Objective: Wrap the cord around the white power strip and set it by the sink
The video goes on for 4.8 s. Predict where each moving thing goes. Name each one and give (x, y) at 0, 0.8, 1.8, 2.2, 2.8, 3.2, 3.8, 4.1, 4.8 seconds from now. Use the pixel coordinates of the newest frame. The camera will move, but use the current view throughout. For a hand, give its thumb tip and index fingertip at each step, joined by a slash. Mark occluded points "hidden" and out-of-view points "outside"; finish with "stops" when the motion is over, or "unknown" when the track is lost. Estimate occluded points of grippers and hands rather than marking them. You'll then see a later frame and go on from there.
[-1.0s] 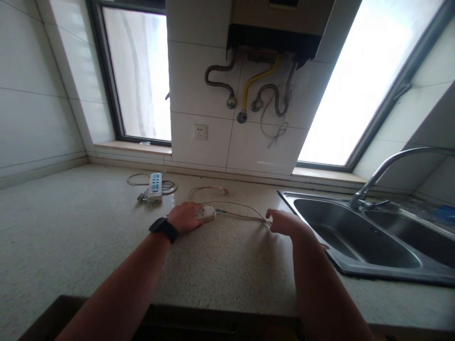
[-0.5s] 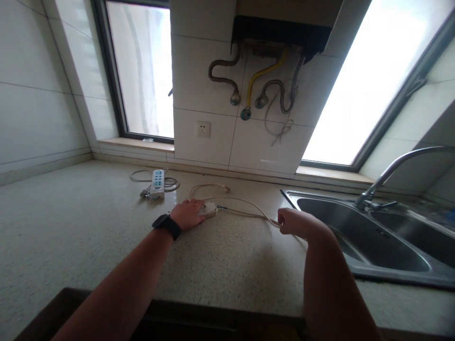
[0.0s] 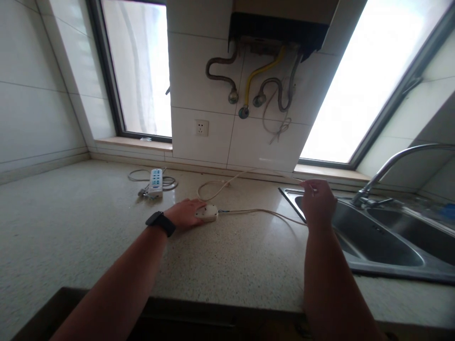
white power strip with cord: (203, 214) (208, 212) (203, 195) (185, 187) (198, 192) (201, 198) (199, 200) (197, 201) (197, 204)
left hand: (203, 223)/(209, 205) (206, 220)/(220, 200) (203, 184)/(207, 188) (178, 171)/(187, 174) (186, 175)/(197, 170) (194, 179)/(209, 177) (203, 184)/(213, 178) (200, 186)/(212, 182) (205, 191)/(214, 192)
right hand: (307, 184)/(305, 184) (290, 205)/(286, 204) (229, 198)/(226, 206) (212, 213)/(212, 223) (202, 227)/(198, 222) (198, 247)/(200, 239) (200, 243)/(204, 241) (205, 243)/(208, 243) (210, 235)/(220, 232)

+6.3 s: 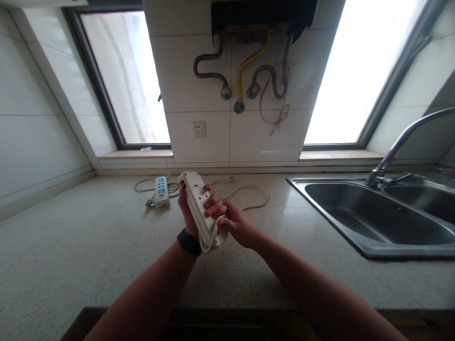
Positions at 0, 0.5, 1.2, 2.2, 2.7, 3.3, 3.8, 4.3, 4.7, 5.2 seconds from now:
white power strip with cord: (201, 209) (191, 204) (186, 200) (196, 202) (203, 203) (208, 206) (214, 210) (220, 215) (222, 217) (241, 221)
left hand: (181, 188)/(207, 190) (169, 184)/(193, 185) (165, 184)/(188, 184) (185, 184)/(193, 188) (192, 186)/(197, 191) (202, 194)/(205, 192) (215, 198)/(217, 198) (225, 205)/(226, 202) (228, 207)/(228, 201) (238, 237)/(245, 205)
right hand: (213, 221)/(217, 217) (223, 230)/(235, 227) (233, 228)/(252, 222) (238, 221)/(257, 218) (241, 215)/(258, 214) (239, 222)/(254, 217) (237, 233)/(245, 221) (235, 239)/(242, 225) (233, 241)/(237, 227) (232, 222)/(242, 222)

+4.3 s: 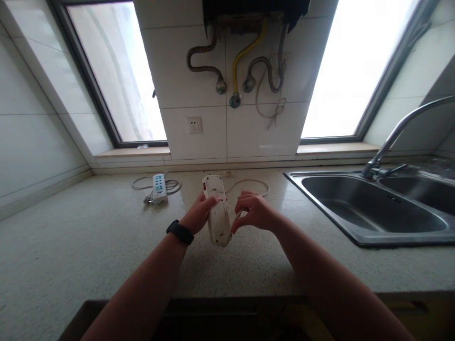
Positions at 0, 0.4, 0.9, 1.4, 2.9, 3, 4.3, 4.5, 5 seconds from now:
white power strip with cord: (217, 209) (218, 210) (237, 214) (217, 203) (222, 219) (223, 220) (216, 201) (215, 202) (211, 197)
left hand: (221, 199)/(222, 196) (224, 201)/(224, 196) (234, 229)/(240, 198) (223, 203)/(223, 193) (227, 205)/(230, 198) (228, 205)/(231, 198) (214, 190)/(210, 176) (213, 190)/(210, 176) (207, 186)/(205, 175)
right hand: (231, 232)/(238, 218) (230, 234)/(234, 220) (229, 216)/(239, 215) (224, 222)/(230, 213) (231, 216)/(241, 206) (231, 216)/(241, 206) (229, 194)/(227, 207) (230, 194)/(222, 207) (230, 194)/(218, 209)

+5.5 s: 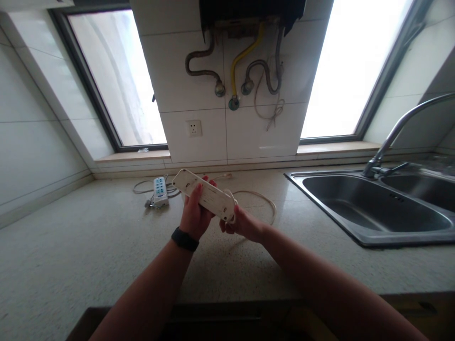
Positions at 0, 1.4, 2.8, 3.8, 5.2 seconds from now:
white power strip with cord: (205, 195) (224, 194) (205, 188) (215, 194) (220, 200)
left hand: (200, 185)/(204, 179) (234, 221)/(229, 212) (210, 192)/(202, 190) (217, 198)/(213, 190) (217, 189)/(224, 192)
right hand: (237, 204)/(219, 215) (243, 196)/(245, 193) (245, 201)/(249, 203) (246, 189)/(245, 201) (221, 216)/(223, 227)

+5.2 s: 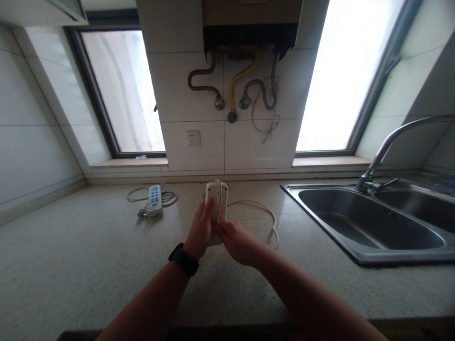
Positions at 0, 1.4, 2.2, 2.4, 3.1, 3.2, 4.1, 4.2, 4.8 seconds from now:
white power strip with cord: (215, 212) (217, 227) (218, 256) (216, 256) (223, 239) (222, 238) (223, 241) (223, 242) (227, 244)
left hand: (213, 201)/(220, 204) (222, 214)/(220, 216) (204, 228)/(229, 258) (204, 226)/(225, 274) (210, 204)/(243, 233) (215, 206)/(241, 233) (224, 210)/(245, 232) (224, 210)/(246, 232) (227, 209)/(252, 226)
right hand: (215, 229)/(218, 241) (244, 230)/(251, 233) (243, 247)/(239, 225) (243, 264)/(218, 226) (236, 228)/(232, 221) (236, 230)/(231, 221) (231, 231)/(231, 196) (230, 232)/(230, 194) (235, 224)/(233, 199)

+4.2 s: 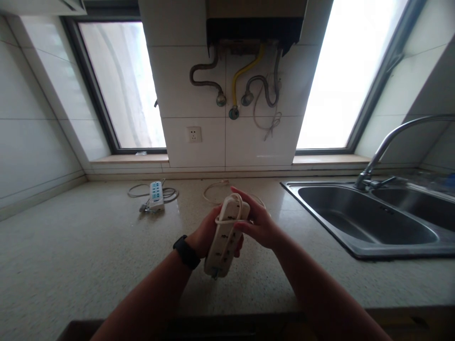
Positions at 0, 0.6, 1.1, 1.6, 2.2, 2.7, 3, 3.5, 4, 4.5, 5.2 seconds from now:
white power strip with cord: (226, 236) (230, 237) (236, 213) (228, 216) (220, 217) (222, 224) (223, 238) (219, 239) (217, 247) (216, 248) (225, 223)
left hand: (227, 205)/(248, 226) (230, 204)/(254, 221) (245, 227)/(231, 195) (242, 224)/(230, 198) (234, 213)/(226, 201) (234, 219)/(230, 205) (231, 238)/(239, 214) (217, 239)/(240, 226) (210, 243)/(234, 250) (205, 237)/(232, 251) (223, 206)/(239, 221)
right hand: (233, 226)/(233, 190) (238, 218)/(236, 194) (237, 208)/(243, 185) (235, 209)/(236, 189) (231, 211)/(229, 205) (240, 220)/(240, 225) (245, 233)/(250, 230) (244, 235)/(248, 215) (246, 243)/(229, 215) (243, 241)/(236, 234) (240, 204)/(239, 210)

